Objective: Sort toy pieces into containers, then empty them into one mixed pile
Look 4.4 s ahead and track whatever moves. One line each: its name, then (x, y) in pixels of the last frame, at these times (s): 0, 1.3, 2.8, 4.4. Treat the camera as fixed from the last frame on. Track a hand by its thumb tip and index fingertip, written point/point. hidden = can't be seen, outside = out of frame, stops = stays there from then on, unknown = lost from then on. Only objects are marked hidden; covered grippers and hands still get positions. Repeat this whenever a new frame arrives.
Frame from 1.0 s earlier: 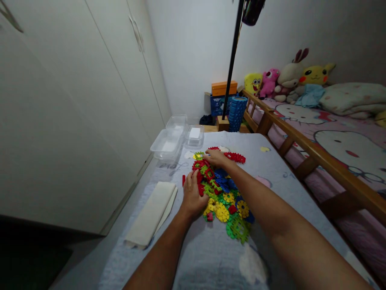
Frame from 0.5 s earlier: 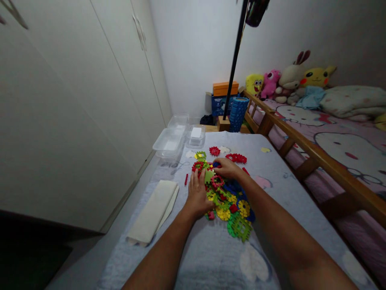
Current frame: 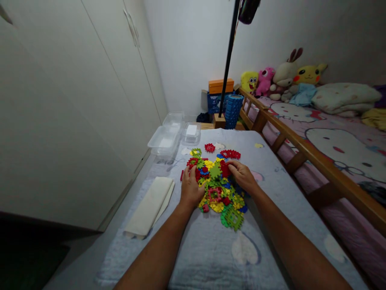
left hand: (203, 182)/(197, 167) (221, 181)/(222, 164) unknown
right hand: (229, 166)/(224, 166) (236, 176)/(242, 165) (235, 179)/(236, 167) unknown

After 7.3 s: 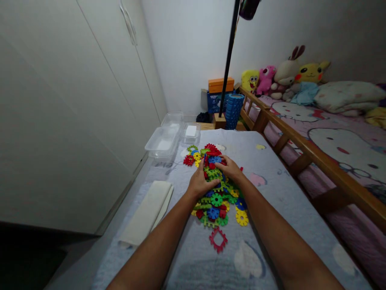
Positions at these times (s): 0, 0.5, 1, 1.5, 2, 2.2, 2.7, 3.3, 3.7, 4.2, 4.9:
pile of colorful plastic toy pieces: (216, 184) (215, 186) (214, 187) (214, 190) (215, 195) (215, 195) (216, 195) (217, 194) (216, 191) (216, 184) (217, 183)
left hand: (219, 180)/(206, 159) (216, 169)/(208, 151) (194, 154)/(191, 150) (206, 156)/(203, 151) (215, 160)/(214, 153) (207, 152)/(209, 151) (214, 163)/(214, 154) (216, 215)/(212, 173) (220, 241)/(215, 189) (221, 203)/(217, 173) (213, 168)/(208, 157)
right hand: (214, 164)/(216, 157) (224, 160)/(223, 159) (217, 147)/(219, 149) unknown

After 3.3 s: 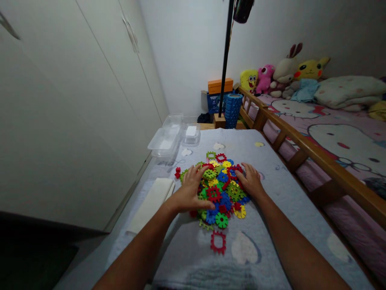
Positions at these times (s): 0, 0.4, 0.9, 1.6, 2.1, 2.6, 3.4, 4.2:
pile of colorful plastic toy pieces: (216, 188) (215, 186) (215, 179) (216, 179) (216, 183) (215, 182) (218, 187) (215, 176)
left hand: (214, 207)/(210, 169) (219, 232)/(214, 184) (220, 197)/(215, 169) (211, 164)/(206, 155) (198, 175)/(192, 162) (207, 177)/(198, 158) (209, 176)/(201, 158) (213, 188)/(208, 165)
right hand: (236, 171)/(239, 164) (232, 171)/(232, 166) (221, 169)/(221, 162) (224, 156)/(221, 155) (222, 153)/(222, 155) unknown

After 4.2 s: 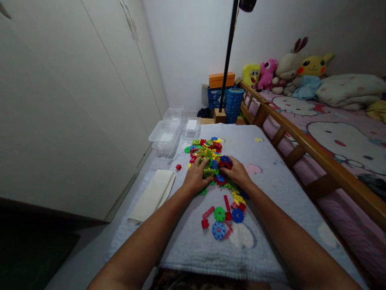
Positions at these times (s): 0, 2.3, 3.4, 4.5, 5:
left hand: (212, 180)/(208, 158) (210, 173)/(200, 157) (198, 165)/(191, 158) (197, 170)/(194, 159) (191, 168)/(191, 157)
right hand: (221, 168)/(221, 159) (207, 158)/(210, 146) (217, 165)/(211, 164) (208, 180)/(202, 161) (213, 177)/(204, 165)

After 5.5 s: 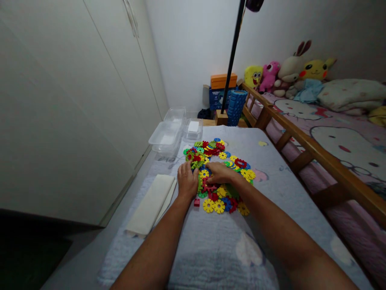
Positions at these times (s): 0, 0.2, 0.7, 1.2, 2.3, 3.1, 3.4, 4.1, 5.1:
pile of colorful plastic toy pieces: (217, 176) (217, 175) (221, 178) (218, 179) (217, 183) (220, 184) (220, 186) (224, 189) (220, 187)
left hand: (196, 169)/(193, 161) (195, 169)/(192, 161) (201, 170)/(196, 161) (205, 174)/(202, 163) (197, 173)/(199, 163) (206, 150)/(200, 142) (212, 159)/(212, 152) (223, 146)/(221, 138) (212, 159)/(207, 153)
right hand: (207, 183)/(204, 170) (211, 182)/(205, 173) (246, 184)/(240, 170) (231, 176)/(225, 170) unknown

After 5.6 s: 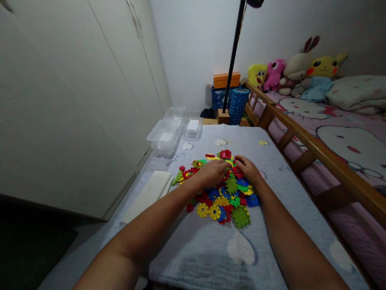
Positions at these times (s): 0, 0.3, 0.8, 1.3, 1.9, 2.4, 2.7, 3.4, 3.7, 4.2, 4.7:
pile of colorful plastic toy pieces: (218, 188) (220, 186) (221, 185) (218, 183) (219, 184) (218, 183) (216, 181) (214, 181) (213, 182) (212, 180) (213, 175)
left hand: (225, 171)/(232, 168) (213, 189)/(209, 167) (210, 199)/(204, 168) (208, 184)/(203, 166) (204, 184)/(196, 164) (206, 194)/(200, 167) (206, 193)/(200, 167) (207, 192)/(200, 166) (206, 194)/(200, 166) (202, 212)/(199, 169) (212, 202)/(202, 166)
right hand: (235, 161)/(232, 159) (237, 161)/(235, 157) (235, 163)/(233, 158) (225, 166)/(222, 160) (240, 186)/(240, 164) (237, 203)/(237, 173) (236, 195)/(231, 174) (223, 175)/(216, 166) (217, 177)/(210, 169) (222, 221)/(226, 177) (222, 193)/(221, 170)

